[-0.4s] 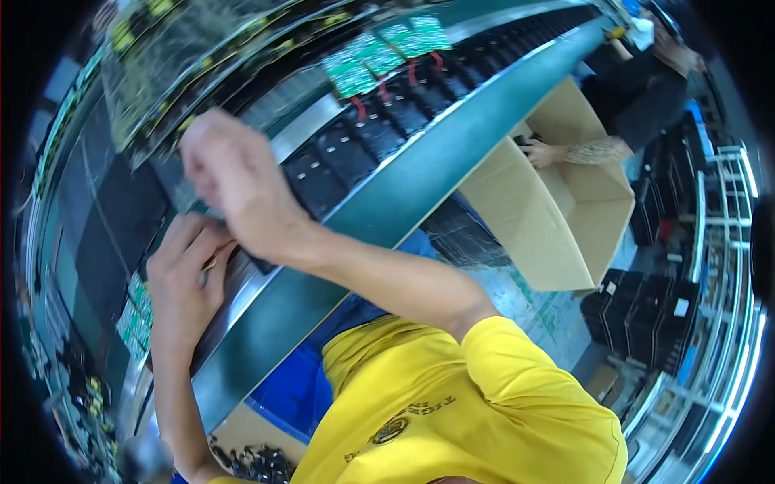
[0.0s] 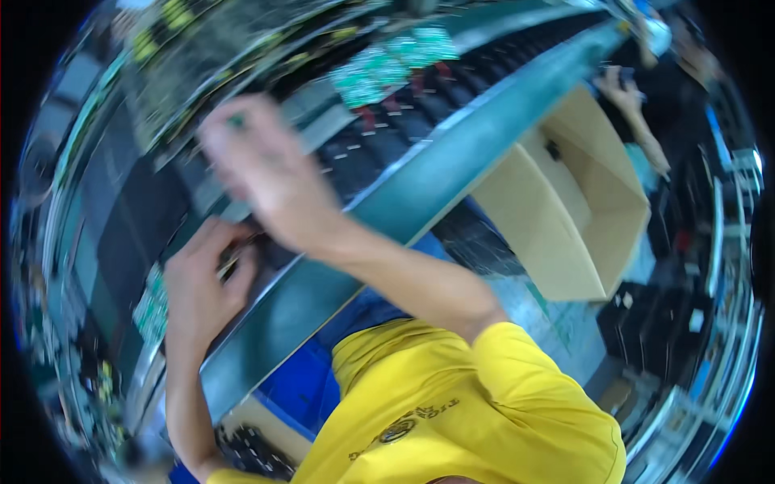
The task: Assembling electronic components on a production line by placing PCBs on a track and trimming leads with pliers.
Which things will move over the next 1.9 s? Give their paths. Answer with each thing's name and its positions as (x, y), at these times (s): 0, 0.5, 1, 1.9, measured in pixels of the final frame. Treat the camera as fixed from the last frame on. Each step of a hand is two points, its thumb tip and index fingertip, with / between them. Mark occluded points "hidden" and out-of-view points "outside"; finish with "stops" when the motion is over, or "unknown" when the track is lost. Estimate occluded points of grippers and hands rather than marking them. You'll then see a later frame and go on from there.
small circuit board with yellow components: (229, 261) (244, 249) (245, 243) (260, 246)
green-handled cutting pliers: (237, 122) (335, 225) stops
left hand: (241, 258)/(245, 240) (253, 241)/(249, 238) (255, 230)/(250, 231) (260, 230)/(257, 232)
right hand: (214, 155)/(205, 146) (314, 246)/(305, 229) (312, 247)/(304, 227) (302, 253)/(292, 222)

